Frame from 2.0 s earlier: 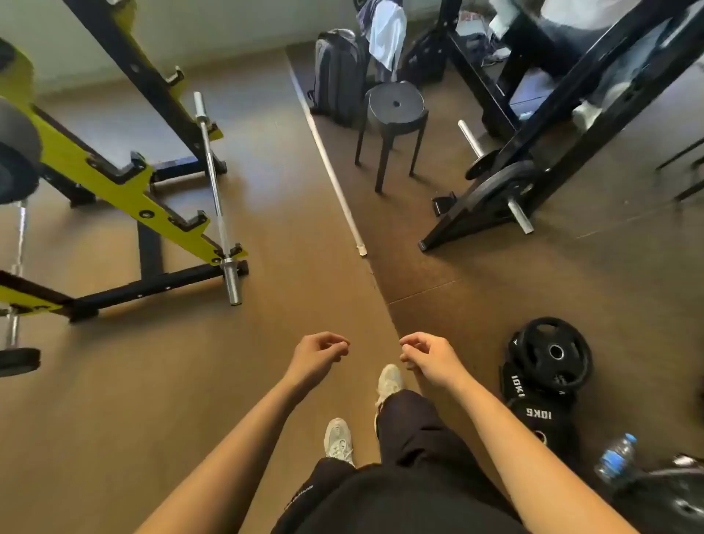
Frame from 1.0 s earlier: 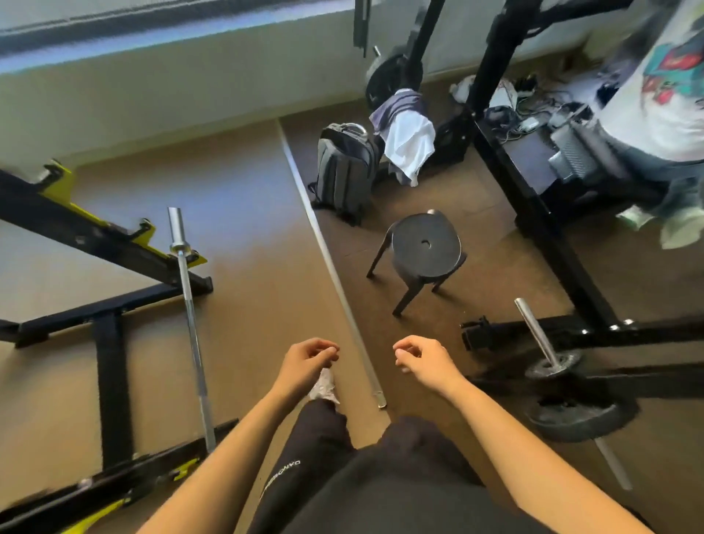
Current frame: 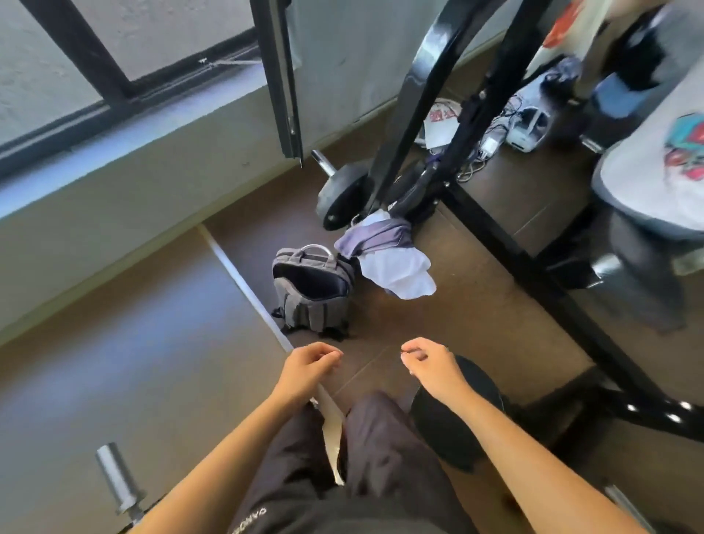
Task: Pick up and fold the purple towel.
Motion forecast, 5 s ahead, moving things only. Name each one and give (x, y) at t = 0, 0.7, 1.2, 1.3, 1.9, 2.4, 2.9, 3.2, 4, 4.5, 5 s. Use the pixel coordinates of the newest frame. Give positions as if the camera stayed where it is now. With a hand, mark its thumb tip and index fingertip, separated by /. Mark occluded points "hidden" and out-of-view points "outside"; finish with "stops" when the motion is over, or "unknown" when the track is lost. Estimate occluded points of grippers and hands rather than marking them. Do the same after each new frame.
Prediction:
purple towel: (375, 236) (380, 234) (391, 234) (401, 240) (384, 308) (358, 307) (358, 340) (359, 337) (380, 327) (375, 335) (376, 351)
left hand: (337, 357)/(343, 361) (376, 234)/(372, 226) (382, 233)/(377, 235) (395, 245)/(386, 247) (331, 289)/(326, 290) (295, 338)/(293, 339) (288, 369)/(288, 374) (299, 359)/(300, 362) (379, 330)/(381, 326) (373, 328)/(373, 321) (380, 333)/(373, 322)
right hand: (407, 355)/(403, 352) (393, 231)/(389, 221) (405, 227)/(406, 227) (416, 230)/(418, 230) (420, 307)/(422, 306) (384, 274)/(386, 275) (391, 321)/(399, 315) (384, 309)/(395, 314) (382, 309)/(375, 316) (380, 309)/(379, 316) (382, 336)/(371, 330)

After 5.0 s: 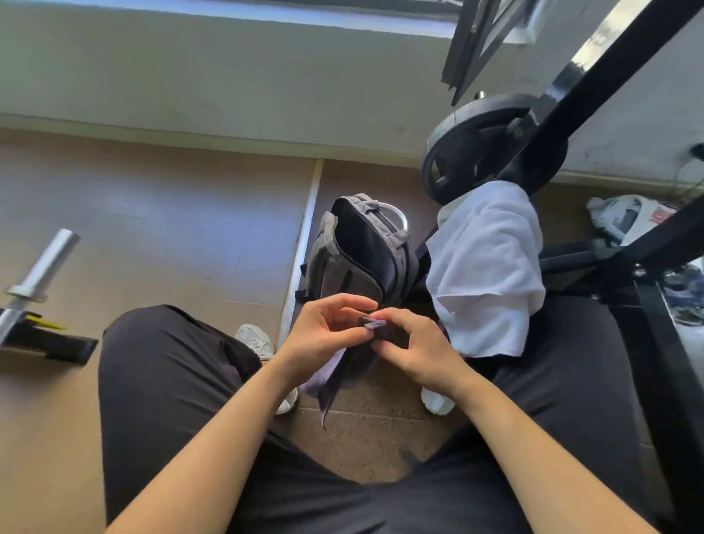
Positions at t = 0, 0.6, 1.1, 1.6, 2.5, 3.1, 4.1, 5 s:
purple towel: (347, 363) (400, 342) (405, 355) (391, 317) (368, 333) (368, 331) (374, 319) (400, 319)
left hand: (372, 330)/(375, 306) (373, 329)/(370, 326) (368, 357)/(371, 358) (336, 316)/(336, 317) (313, 302)/(315, 313) (380, 332)/(371, 326) (373, 321)/(376, 312) (346, 343)/(356, 335)
right hand: (372, 343)/(364, 320) (388, 322)/(391, 320) (412, 315)/(416, 323) (446, 284)/(444, 290) (421, 337)/(428, 343) (387, 319)/(391, 325) (391, 329)/(387, 273) (450, 306)/(439, 300)

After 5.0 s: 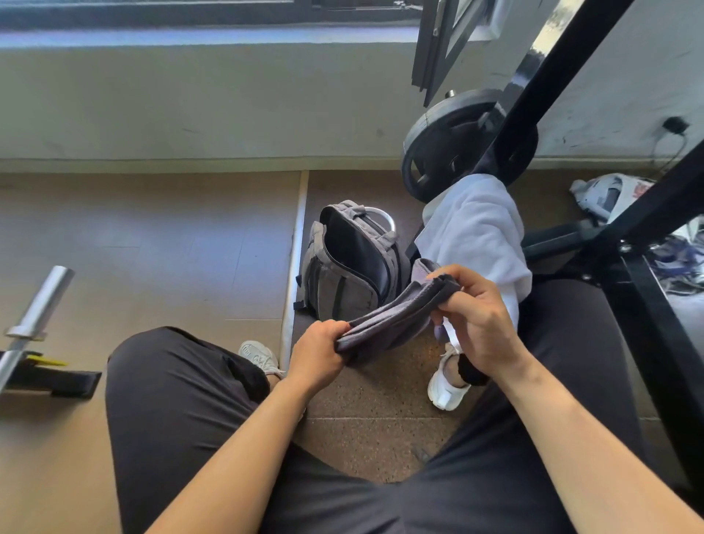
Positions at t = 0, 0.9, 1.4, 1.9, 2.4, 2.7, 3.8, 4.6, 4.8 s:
purple towel: (394, 318) (413, 319) (404, 314) (386, 306) (380, 320) (376, 319) (370, 345) (379, 307) (368, 311)
left hand: (345, 348)/(354, 339) (342, 354)/(357, 352) (337, 344)/(345, 339) (286, 331)/(308, 322) (285, 316)/(293, 314) (291, 282)/(331, 300) (360, 314)/(358, 312) (355, 302)/(367, 309) (359, 324)/(352, 309)
right hand: (439, 300)/(428, 296) (478, 272)/(478, 268) (465, 274)/(463, 268) (445, 277)/(457, 278) (457, 270)/(454, 265) (454, 267)/(449, 266) (374, 314)/(376, 308) (408, 287)/(400, 270) (397, 304)/(409, 284)

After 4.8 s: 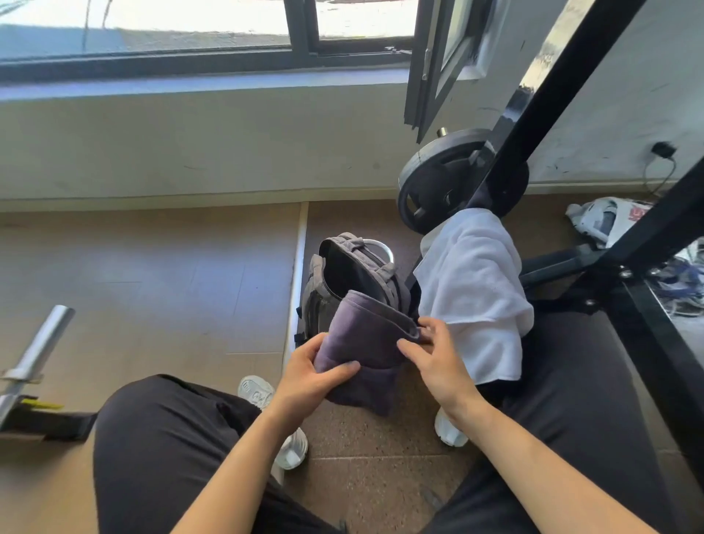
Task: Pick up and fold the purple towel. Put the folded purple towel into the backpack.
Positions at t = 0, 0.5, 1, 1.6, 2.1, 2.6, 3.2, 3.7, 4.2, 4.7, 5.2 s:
purple towel: (367, 349) (367, 361) (370, 360) (351, 387) (370, 355) (367, 360) (367, 358) (382, 378) (382, 339) (346, 269) (351, 281)
gray backpack: (347, 281) (347, 281) (347, 281) (347, 281) (347, 281) (347, 281) (347, 281) (347, 281) (347, 281) (323, 275) (317, 270)
left hand: (359, 364)/(352, 348) (366, 391)/(360, 369) (360, 381)/(352, 349) (330, 361)/(349, 342) (349, 356)/(349, 343) (328, 354)/(335, 335) (342, 350)/(345, 333) (365, 345)/(381, 318) (348, 310)/(350, 287) (321, 321)/(344, 314) (311, 303)/(294, 316)
right hand: (398, 341)/(409, 320) (383, 347)/(393, 339) (408, 324)/(411, 329) (375, 383)/(363, 363) (394, 341)/(386, 332) (405, 358)/(386, 340) (420, 375)/(386, 369) (401, 411)/(364, 359) (386, 370)/(375, 325) (346, 294)/(340, 262) (367, 302)/(349, 284)

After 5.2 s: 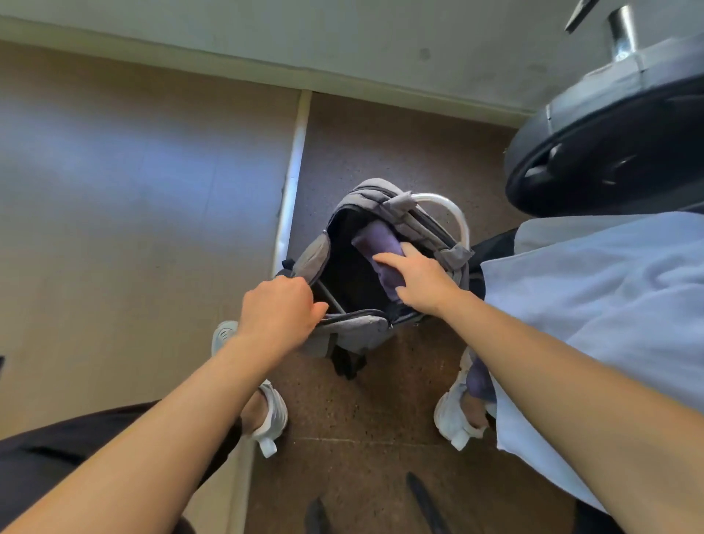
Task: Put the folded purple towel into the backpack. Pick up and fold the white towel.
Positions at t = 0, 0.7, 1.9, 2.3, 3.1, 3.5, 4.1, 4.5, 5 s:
purple towel: (380, 251) (333, 289) hidden hidden hidden hidden hidden hidden hidden
white towel: (605, 308) (605, 308) (605, 308) (605, 308) (567, 299) (607, 302) outside (437, 340) (392, 424)
gray backpack: (363, 275) (344, 254) (494, 317) hidden hidden hidden hidden hidden hidden
left hand: (327, 296)/(300, 319) (311, 336)/(304, 300) (381, 301)/(375, 284) (555, 410)/(549, 387) (620, 359)/(620, 366) outside unknown
right hand: (398, 287)/(376, 255) (355, 307)/(330, 284) (449, 312)/(438, 291) (696, 357)/(700, 330) (639, 419)/outside outside unknown

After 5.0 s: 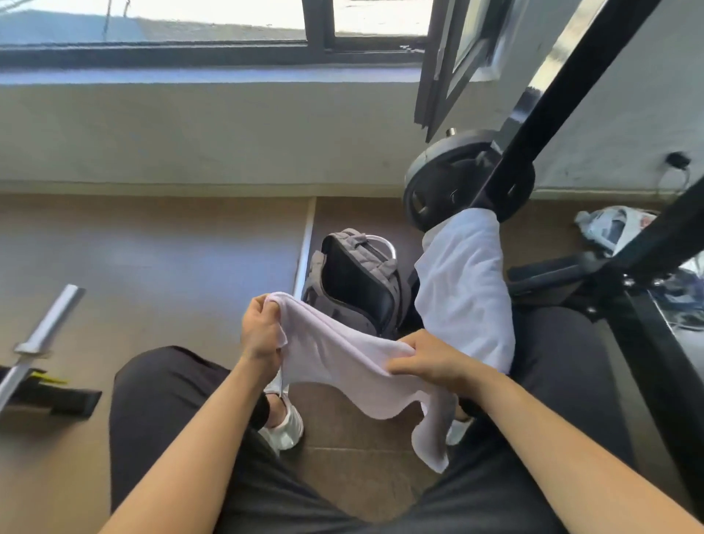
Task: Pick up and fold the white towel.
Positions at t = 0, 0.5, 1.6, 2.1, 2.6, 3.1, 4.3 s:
white towel: (354, 363) (395, 346) (343, 327) (347, 333) (346, 321) (352, 320) (351, 325)
left hand: (276, 304)/(281, 300) (338, 336)/(329, 346) (290, 295)/(296, 285) (272, 289)/(287, 285) (261, 301)/(256, 303) (255, 298)/(250, 287) (275, 301)/(268, 309)
right hand: (388, 369)/(402, 376) (425, 326)/(393, 309) (421, 318)/(417, 327) (424, 311)/(435, 333) (425, 290)/(418, 299) (419, 306)/(418, 299) (431, 301)/(432, 293)

